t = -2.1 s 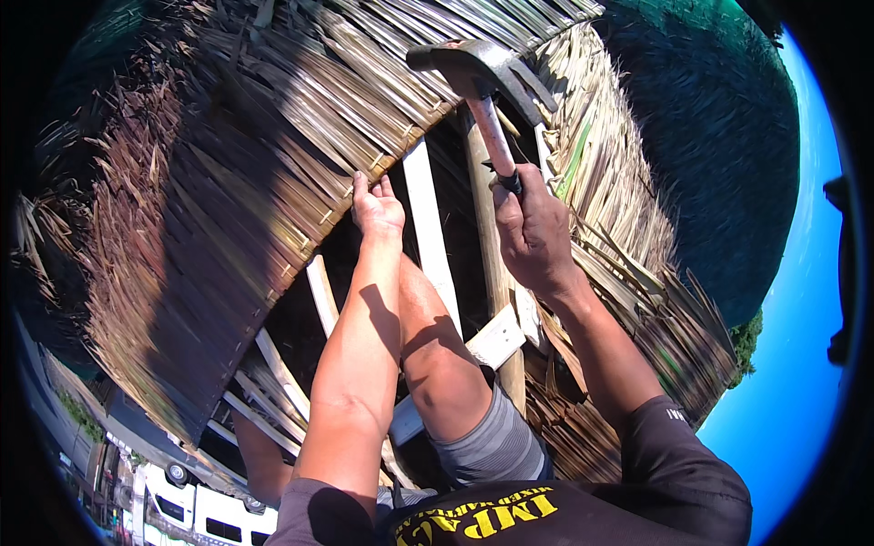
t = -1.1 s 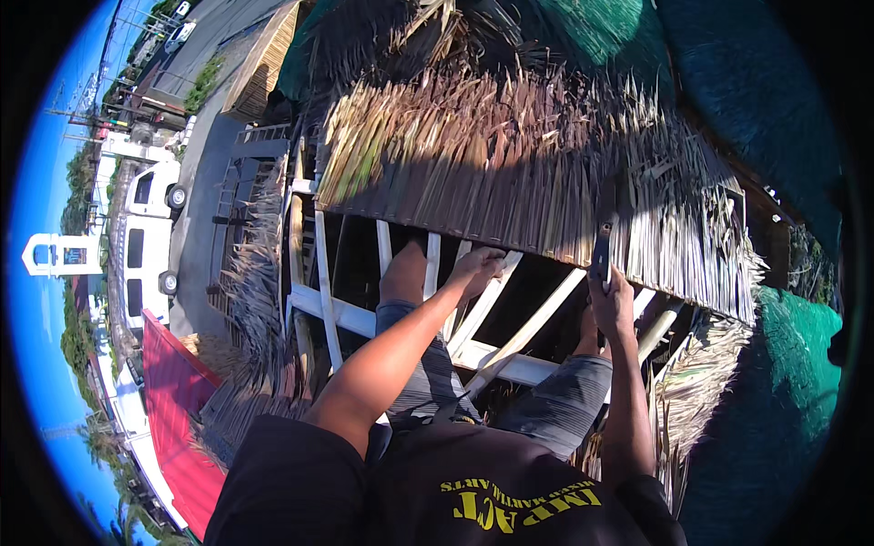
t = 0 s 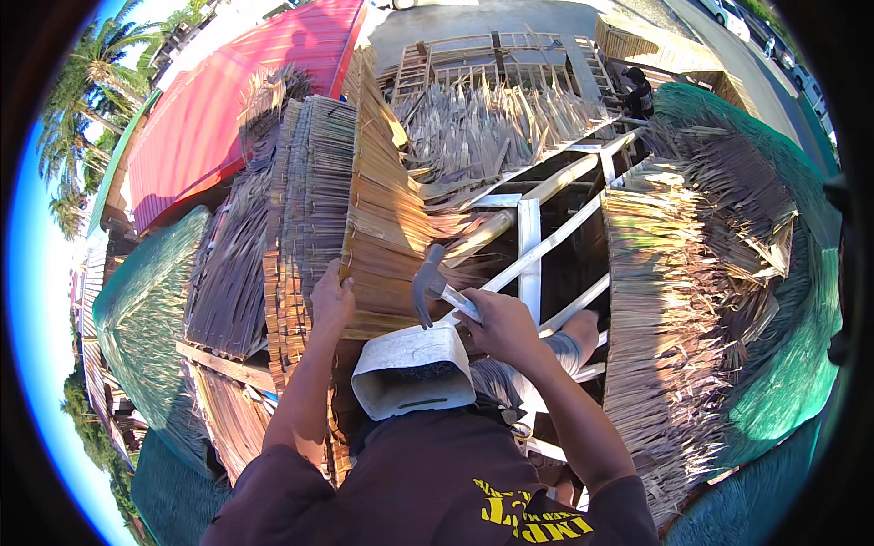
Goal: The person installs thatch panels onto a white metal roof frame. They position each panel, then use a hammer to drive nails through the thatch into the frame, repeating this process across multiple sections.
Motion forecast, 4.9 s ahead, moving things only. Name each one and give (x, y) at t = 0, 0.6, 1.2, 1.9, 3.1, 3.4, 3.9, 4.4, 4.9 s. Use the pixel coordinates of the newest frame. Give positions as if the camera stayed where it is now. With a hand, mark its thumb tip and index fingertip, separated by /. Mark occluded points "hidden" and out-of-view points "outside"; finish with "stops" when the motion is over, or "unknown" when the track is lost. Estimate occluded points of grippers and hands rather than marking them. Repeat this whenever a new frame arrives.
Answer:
claw hammer: (455, 298) (527, 303) (620, 290) (711, 383) (597, 403) (608, 367) (537, 347) (586, 356) (614, 306)
palm thatch panel: (382, 239) (511, 138) (538, 297) (684, 358) (654, 378) stops
left hand: (346, 280)/(336, 264) (453, 118)/(467, 99) (651, 410)/(659, 407) (707, 262)/(719, 274) (599, 315)/(605, 311) (491, 346)/(485, 347) (450, 357)/(443, 349) (507, 353)/(499, 358) (561, 293)/(562, 296)
right hand: (461, 315)/(463, 300) (549, 331)/(545, 307) (624, 323)/(633, 288) (711, 417)/(720, 391) (590, 415)/(596, 408) (598, 377)/(604, 372) (528, 365)/(536, 356) (553, 370)/(566, 362) (589, 315)/(587, 322)

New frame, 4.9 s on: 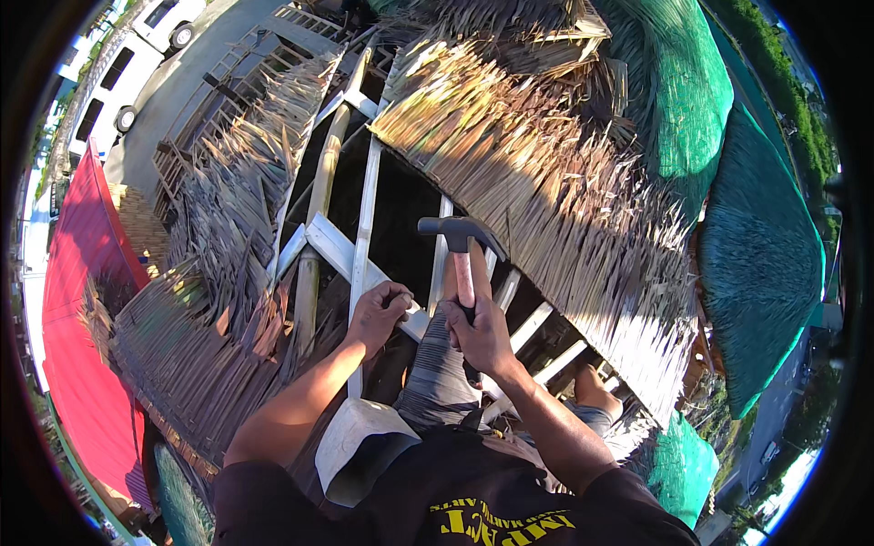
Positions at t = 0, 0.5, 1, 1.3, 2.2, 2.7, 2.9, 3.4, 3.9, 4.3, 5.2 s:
claw hammer: (462, 266) (434, 179) (427, 173) (428, 170) (398, 139) (410, 133) (395, 157) (419, 127) (472, 198) (490, 219) (468, 207)
palm thatch panel: (546, 198) (503, 162) (495, 165) (498, 163) (528, 204) stops
left hand: (406, 296)/(410, 294) (364, 133)/(363, 131) (372, 153)/(371, 148) (376, 155)/(373, 152) (377, 155)/(373, 153) (388, 161)/(371, 149) (387, 161)/(370, 147) (370, 154)/(368, 137) (463, 223)/(464, 211) (447, 204)/(445, 201) (442, 208)/(443, 201)
right hand: (446, 302)/(451, 306) (436, 195)/(443, 189) (425, 189)/(432, 186) (426, 184)/(434, 181) (396, 163)/(408, 166) (406, 157)/(414, 156) (403, 167)/(410, 162) (414, 150)/(423, 152) (467, 215)/(474, 220) (490, 242)/(496, 244) (475, 232)/(484, 232)

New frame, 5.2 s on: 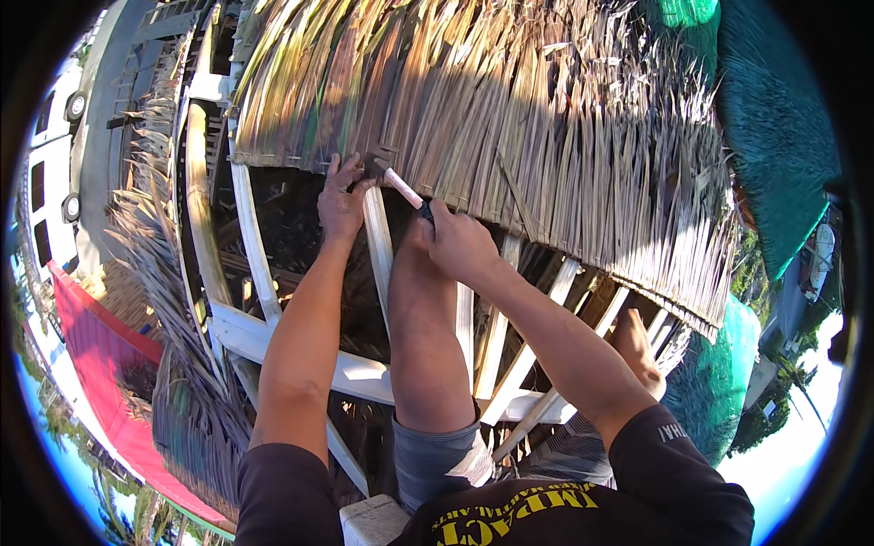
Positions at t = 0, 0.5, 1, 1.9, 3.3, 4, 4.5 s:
claw hammer: (399, 184) (439, 194) (399, 138) (465, 268) outside (576, 281) (548, 272)
left hand: (367, 182)/(364, 173) (339, 166)/(328, 167) (339, 172)/(327, 170) (348, 278)/(343, 256) outside (500, 240)/(490, 228) (500, 242)/(499, 232)
right hand: (425, 224)/(440, 215) (458, 245)/(472, 242) (427, 216)/(440, 205) (486, 336)/(501, 320) outside (564, 326)/(570, 327) (546, 318)/(555, 319)

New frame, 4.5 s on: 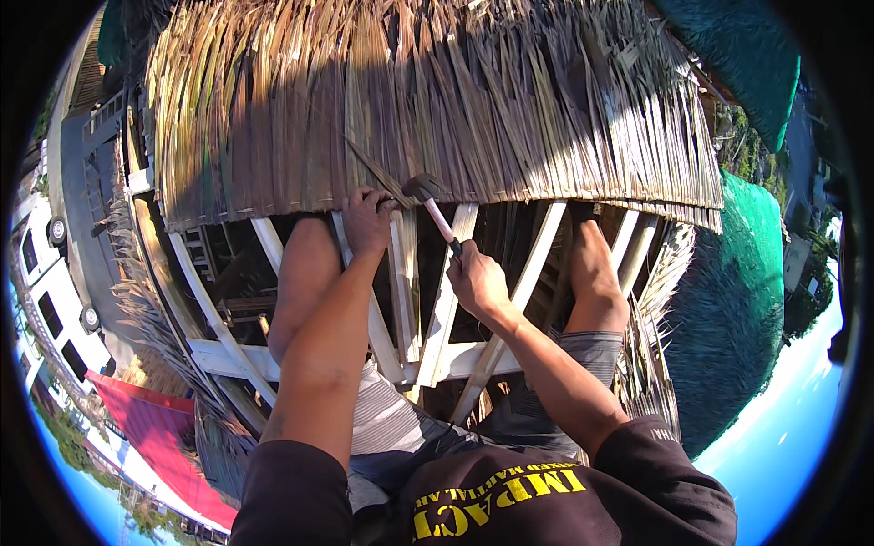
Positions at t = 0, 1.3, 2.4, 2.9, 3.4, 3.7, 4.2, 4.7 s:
claw hammer: (437, 216) (472, 262) (554, 214) (632, 185) (661, 195) (655, 219) (640, 246) (665, 278)
left hand: (389, 205)/(385, 196) (372, 199)/(370, 206) (519, 255)/(516, 262) (558, 196)/(553, 189) (619, 210)/(620, 205) (617, 221)/(618, 215) (616, 222)/(617, 217) (609, 216)/(614, 208)
right hand: (452, 264)/(466, 261) (446, 284)/(457, 273) (532, 249)/(537, 265) (613, 199)/(614, 207) (639, 203)/(638, 209) (636, 231)/(632, 237) (632, 283)/(638, 283) (653, 276)/(662, 275)

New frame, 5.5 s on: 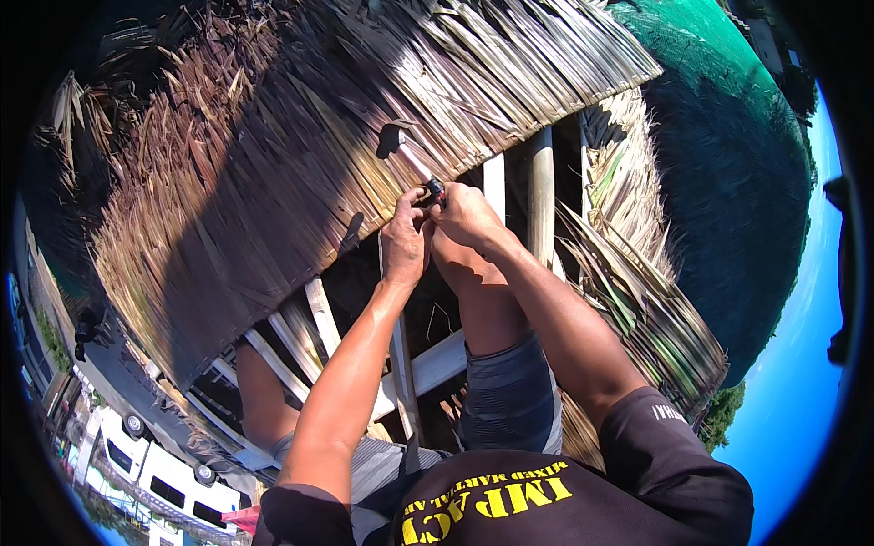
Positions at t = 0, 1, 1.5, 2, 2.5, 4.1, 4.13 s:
claw hammer: (415, 162) (393, 230) (394, 192) (394, 203) (396, 249) outside outside
left hand: (433, 215)/(423, 192) (391, 220)/(385, 217) (358, 232)/(358, 239) (357, 225)/(360, 225) (355, 224)/(359, 226) (331, 524)/(329, 527) (341, 532)/(340, 539)
right hand: (436, 208)/(444, 208) (403, 279)/(417, 276) (403, 284)/(414, 270) (375, 282)/(386, 278) (401, 271)/(415, 274) outside/(338, 542) outside

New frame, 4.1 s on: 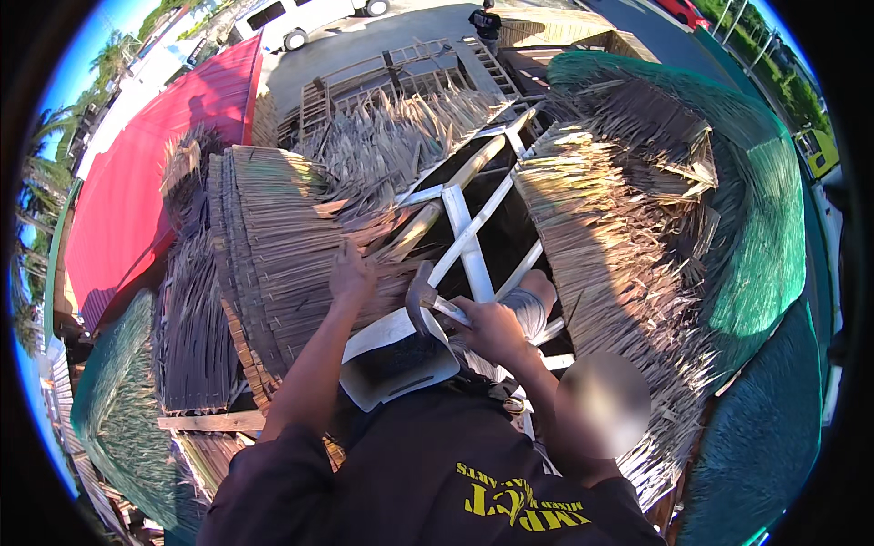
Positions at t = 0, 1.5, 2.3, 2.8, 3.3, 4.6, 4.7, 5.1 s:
claw hammer: (445, 307) (492, 230) (693, 285) (634, 361) (571, 376) (509, 303) (523, 291) (548, 276)
palm thatch panel: (294, 253) (510, 221) (600, 260) (626, 289) (585, 308) (615, 315) stops
left hand: (372, 257)/(348, 239) (438, 262)/(436, 253) (608, 200)/(616, 189) (602, 286)/(617, 282) (562, 296)/(567, 289) (434, 363)/(435, 358) (437, 361)/(438, 358) (518, 288)/(523, 297)
right hand: (454, 324)/(455, 308) (502, 246)/(493, 203) (700, 303)/(702, 276) (637, 372)/(643, 358) (565, 385)/(571, 378) (500, 314)/(508, 313) (515, 307)/(518, 297) (516, 311)/(530, 291)

